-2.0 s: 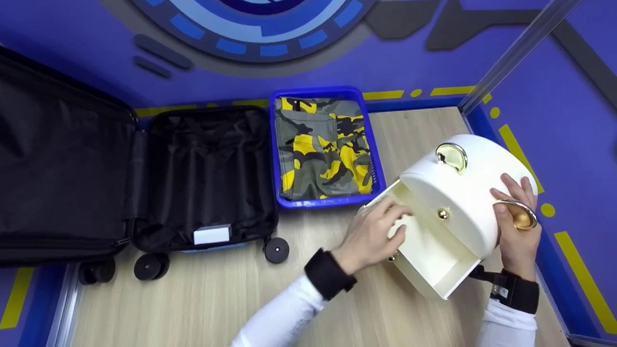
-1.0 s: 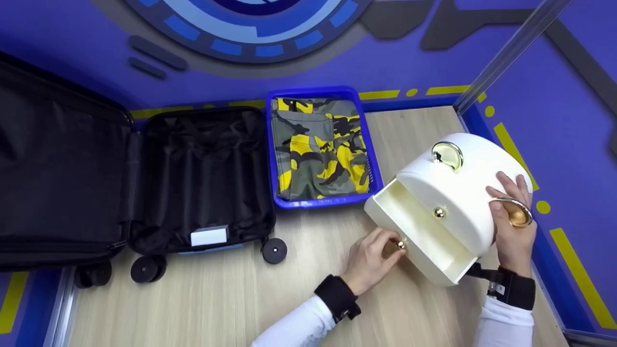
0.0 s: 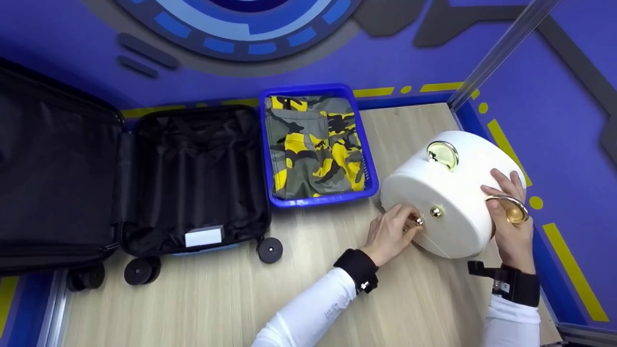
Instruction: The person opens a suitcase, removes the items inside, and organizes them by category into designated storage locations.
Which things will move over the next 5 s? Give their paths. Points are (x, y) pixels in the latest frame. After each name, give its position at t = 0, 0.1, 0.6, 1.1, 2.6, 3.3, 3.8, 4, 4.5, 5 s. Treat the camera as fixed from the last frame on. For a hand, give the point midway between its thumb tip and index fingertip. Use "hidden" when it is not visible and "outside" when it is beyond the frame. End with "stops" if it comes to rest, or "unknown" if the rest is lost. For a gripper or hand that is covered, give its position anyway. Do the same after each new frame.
white bottom drawer with gold knob: hidden hidden (411, 232) (410, 232) (396, 250) (402, 256) stops
small white box: (203, 237) (203, 237) (203, 237) (203, 237) (203, 237) (203, 237) (217, 237) (216, 234) (214, 225) (203, 201)
left hand: (421, 225) (418, 225) (407, 233) (406, 233) (379, 264) (253, 204) (214, 219) (222, 223) (223, 225) (211, 200)

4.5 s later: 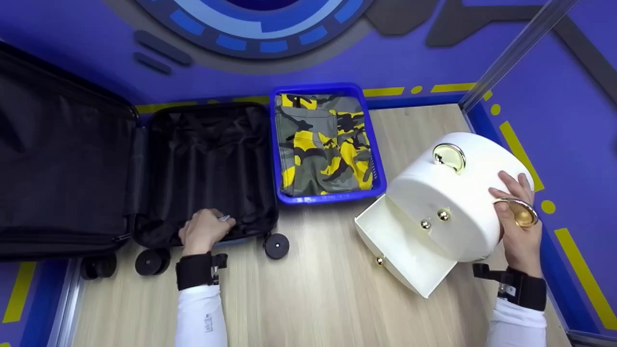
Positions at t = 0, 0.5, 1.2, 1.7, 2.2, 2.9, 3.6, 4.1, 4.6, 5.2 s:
white bottom drawer with gold knob: (403, 250) (403, 250) (403, 250) (403, 250) (403, 250) (403, 250) (403, 250) (415, 243) (420, 230) (422, 226)
small white box: (223, 220) (213, 195) (350, 217) (403, 237) (409, 250) (395, 241) (395, 239) (395, 239) hidden hidden
left hand: (231, 220) (221, 194) (359, 218) (407, 240) (407, 247) (391, 236) (377, 268) (390, 260) (406, 245) (413, 235)

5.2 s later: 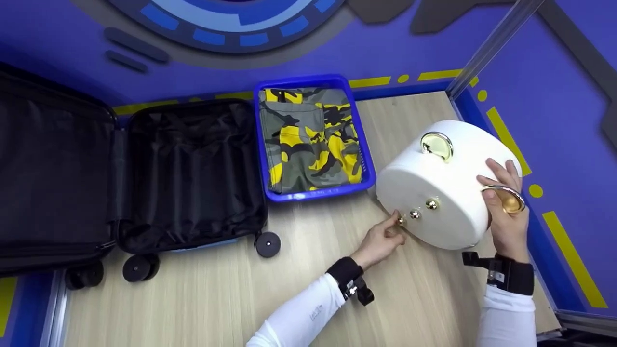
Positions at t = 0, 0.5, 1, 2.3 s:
white round organizer with gold ears: (449, 183) (447, 178) (432, 140) hidden
white bottom drawer with gold knob: (406, 225) (380, 158) stops
left hand: (404, 226) (387, 233) (330, 251) (285, 250)
right hand: (485, 187) (483, 180) (463, 134) unknown

